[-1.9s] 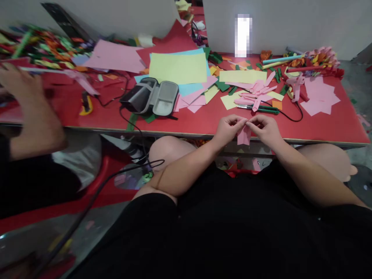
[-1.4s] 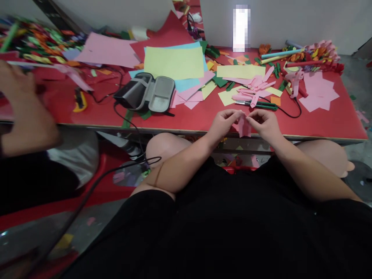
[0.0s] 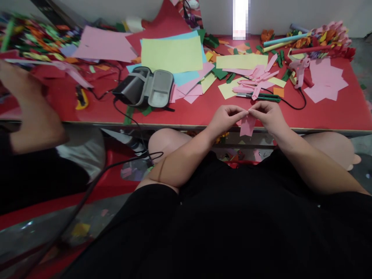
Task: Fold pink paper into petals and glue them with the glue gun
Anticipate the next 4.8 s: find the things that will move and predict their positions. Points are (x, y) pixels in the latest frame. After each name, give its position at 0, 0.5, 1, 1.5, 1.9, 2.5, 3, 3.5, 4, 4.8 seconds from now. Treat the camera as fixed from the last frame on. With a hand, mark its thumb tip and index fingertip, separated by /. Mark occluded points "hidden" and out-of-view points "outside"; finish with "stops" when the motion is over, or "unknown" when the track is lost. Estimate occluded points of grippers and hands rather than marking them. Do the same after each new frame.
small folded pink paper petal: (247, 125) (247, 128) (246, 111) (249, 115) (248, 119) (245, 120) stops
left hand: (251, 113)/(248, 116) (248, 117)/(244, 120) (243, 109)/(237, 110) (254, 114)/(249, 121) (250, 108)/(247, 117) (247, 102)/(245, 117) (247, 103)/(246, 117) (249, 105)/(249, 111) (249, 105)/(244, 114) (243, 98)/(244, 113)
right hand: (244, 112)/(249, 113) (240, 114)/(246, 115) (249, 109)/(256, 106) (248, 114)/(250, 104) (248, 110)/(250, 110) (249, 111)/(242, 110) (244, 108)/(250, 111) (241, 112)/(248, 112) stops

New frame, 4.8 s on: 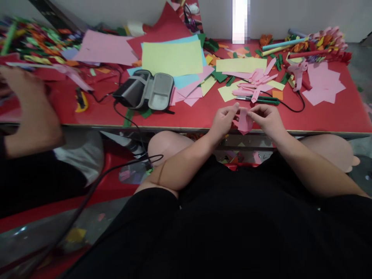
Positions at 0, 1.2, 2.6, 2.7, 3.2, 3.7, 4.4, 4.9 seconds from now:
small folded pink paper petal: (244, 121) (244, 128) (243, 112) (244, 112) (243, 122) stops
left hand: (243, 101)/(244, 115) (254, 119)/(243, 118) (237, 105)/(232, 108) (238, 108)/(235, 107) (236, 117)/(237, 118) (236, 118)/(237, 118) (236, 117)/(235, 121) (233, 120)/(235, 120)
right hand: (242, 113)/(247, 115) (242, 117)/(245, 117) (244, 116)/(250, 113) (245, 115)/(252, 111) (248, 122)/(248, 119) (249, 119)/(248, 120) (249, 119)/(244, 123) (250, 119)/(244, 122)

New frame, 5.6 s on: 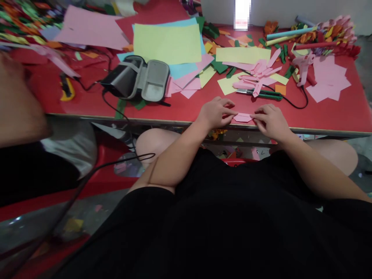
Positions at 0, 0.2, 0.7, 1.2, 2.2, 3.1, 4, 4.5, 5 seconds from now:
left hand: (233, 115)/(236, 114) (233, 117)/(235, 115) (238, 124)/(240, 120) (239, 121)/(239, 122) (238, 123)/(237, 125) (236, 119)/(236, 121) (237, 118)/(239, 116) stops
right hand: (254, 119)/(248, 118) (250, 122)/(248, 118) (248, 121)/(244, 120) (248, 122)/(244, 123) (249, 124)/(245, 127) (248, 118)/(246, 119) (248, 118)/(245, 116) (244, 117)/(245, 116) (248, 118)/(245, 117)

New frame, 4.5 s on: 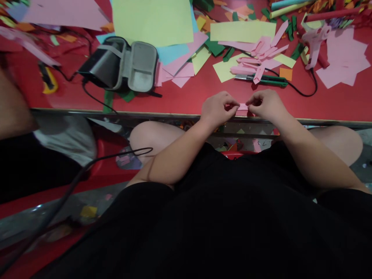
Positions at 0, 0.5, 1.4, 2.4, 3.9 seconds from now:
small folded pink paper petal: (242, 109) (243, 110) (243, 109) (247, 108) (251, 104)
left hand: (236, 107)/(238, 107) (237, 107)/(238, 108) (237, 113)/(244, 110) (239, 109)/(238, 111) (251, 110)/(244, 114)
right hand: (244, 107)/(245, 106) (248, 108)/(245, 108) (249, 111)/(242, 112) (256, 104)/(252, 104) (242, 104)/(249, 106)

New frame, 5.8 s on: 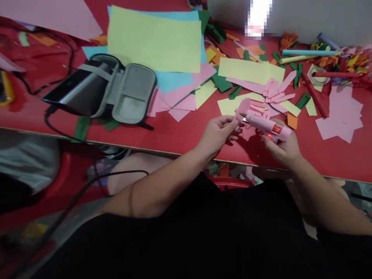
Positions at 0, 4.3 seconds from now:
pink hot glue gun: (269, 126) (324, 98)
right hand: (259, 135)/(261, 133) (339, 91)/(357, 79)

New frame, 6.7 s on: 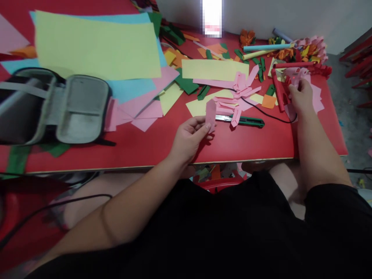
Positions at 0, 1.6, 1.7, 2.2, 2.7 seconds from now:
small folded pink paper petal: (210, 115) (223, 115) (223, 114) (224, 118) (223, 120)
pink hot glue gun: (296, 78) (291, 84) stops
left hand: (215, 125)/(211, 122) (225, 124)/(224, 122) (225, 124)/(223, 121) (224, 126)/(225, 122) (225, 122)/(224, 126)
right hand: (291, 88)/(291, 83) (216, 114)/(226, 112) (216, 114)/(226, 112) (217, 112)/(226, 108) (213, 121)/(227, 111)

